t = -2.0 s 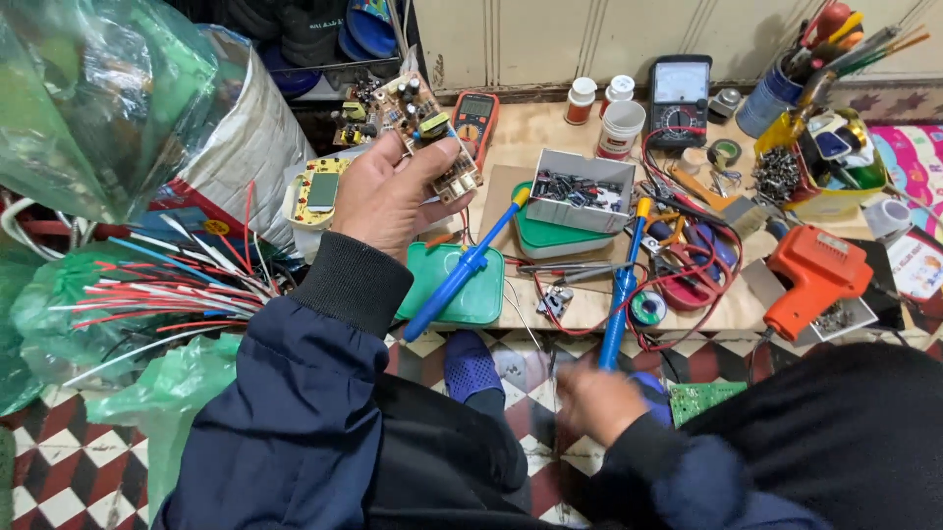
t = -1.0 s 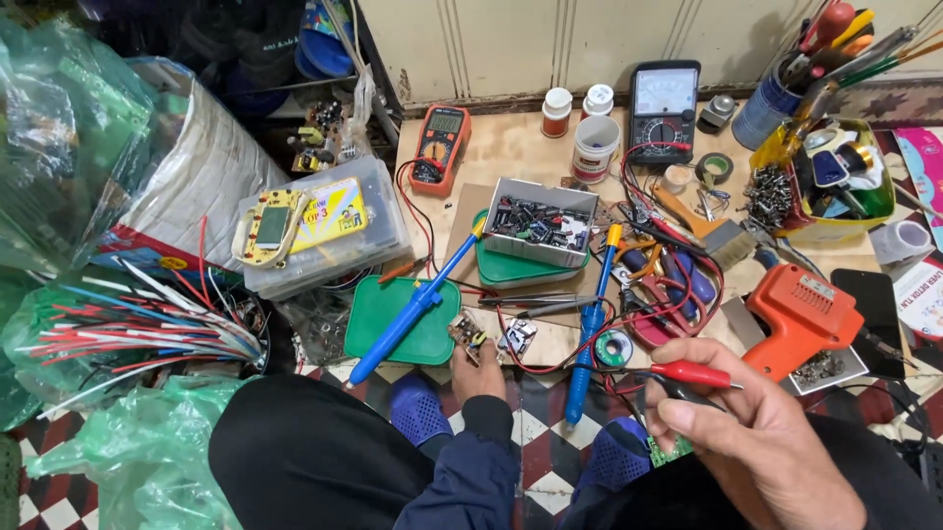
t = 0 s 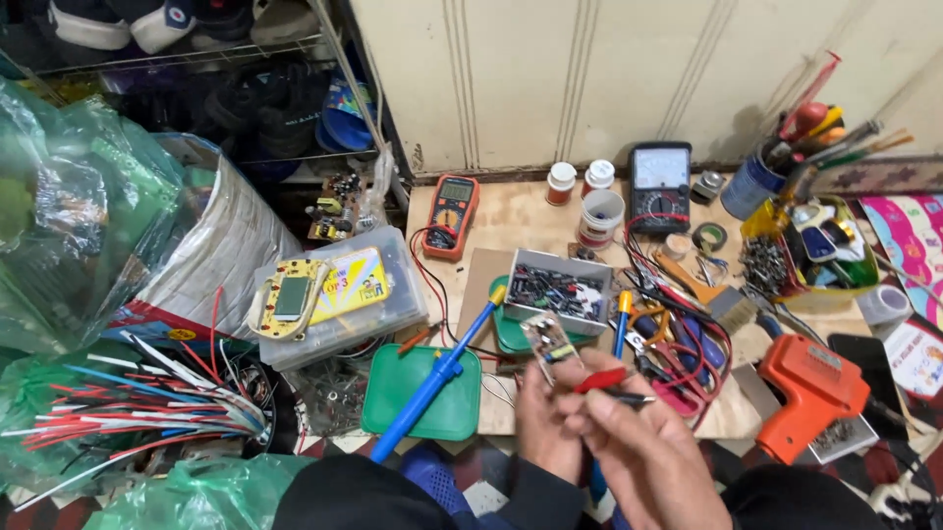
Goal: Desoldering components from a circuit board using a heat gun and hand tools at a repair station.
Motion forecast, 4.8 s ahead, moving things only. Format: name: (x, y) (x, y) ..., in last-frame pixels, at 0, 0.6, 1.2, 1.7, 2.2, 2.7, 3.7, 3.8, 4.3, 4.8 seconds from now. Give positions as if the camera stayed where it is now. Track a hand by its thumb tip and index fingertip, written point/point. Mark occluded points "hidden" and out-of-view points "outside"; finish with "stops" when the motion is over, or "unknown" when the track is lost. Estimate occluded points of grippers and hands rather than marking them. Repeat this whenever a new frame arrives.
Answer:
small green-backed circuit board: (551, 347) (455, 301) (487, 310) (496, 319) (505, 313) (508, 316) (519, 313) stops
red and black test probes: (607, 387) (553, 304) (583, 341) (556, 353) (564, 348) (572, 367) (586, 341) stops
left hand: (564, 365)/(568, 358) (452, 312)/(473, 303) (479, 317)/(467, 313) (499, 327)/(504, 315) (487, 321)/(502, 307) (508, 328)/(502, 312) (523, 346)/(507, 322) (526, 349)/(509, 323) (526, 351)/(516, 328) (532, 355)/(520, 333)
right hand: (592, 401)/(580, 357) (540, 317)/(539, 312) (566, 353)/(563, 346) (524, 365)/(532, 334) (538, 353)/(540, 347) (558, 331)/(542, 371) (563, 338)/(557, 341) stops

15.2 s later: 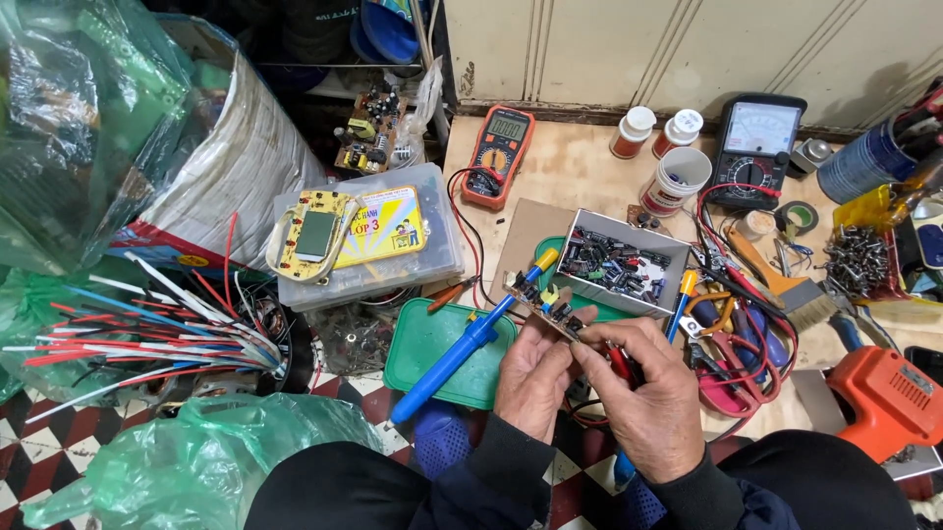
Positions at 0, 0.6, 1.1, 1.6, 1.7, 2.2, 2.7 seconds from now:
small green-backed circuit board: (545, 306) (539, 314) (532, 315) (544, 335) (549, 337) (552, 287) (587, 240)
red and black test probes: (622, 364) (614, 366) hidden hidden hidden (545, 476) hidden
left hand: (574, 341)/(568, 294) (553, 333)/(579, 313) (539, 327)/(564, 297) (558, 349)/(565, 331) (560, 349)/(554, 343) (558, 292)/(546, 296) (599, 246)/(578, 245)
right hand: (579, 352)/(581, 337) (577, 353)/(578, 341) (625, 335)/(601, 333) (594, 360)/(587, 366) (596, 361)/(589, 369) (534, 468)/(526, 474) unknown

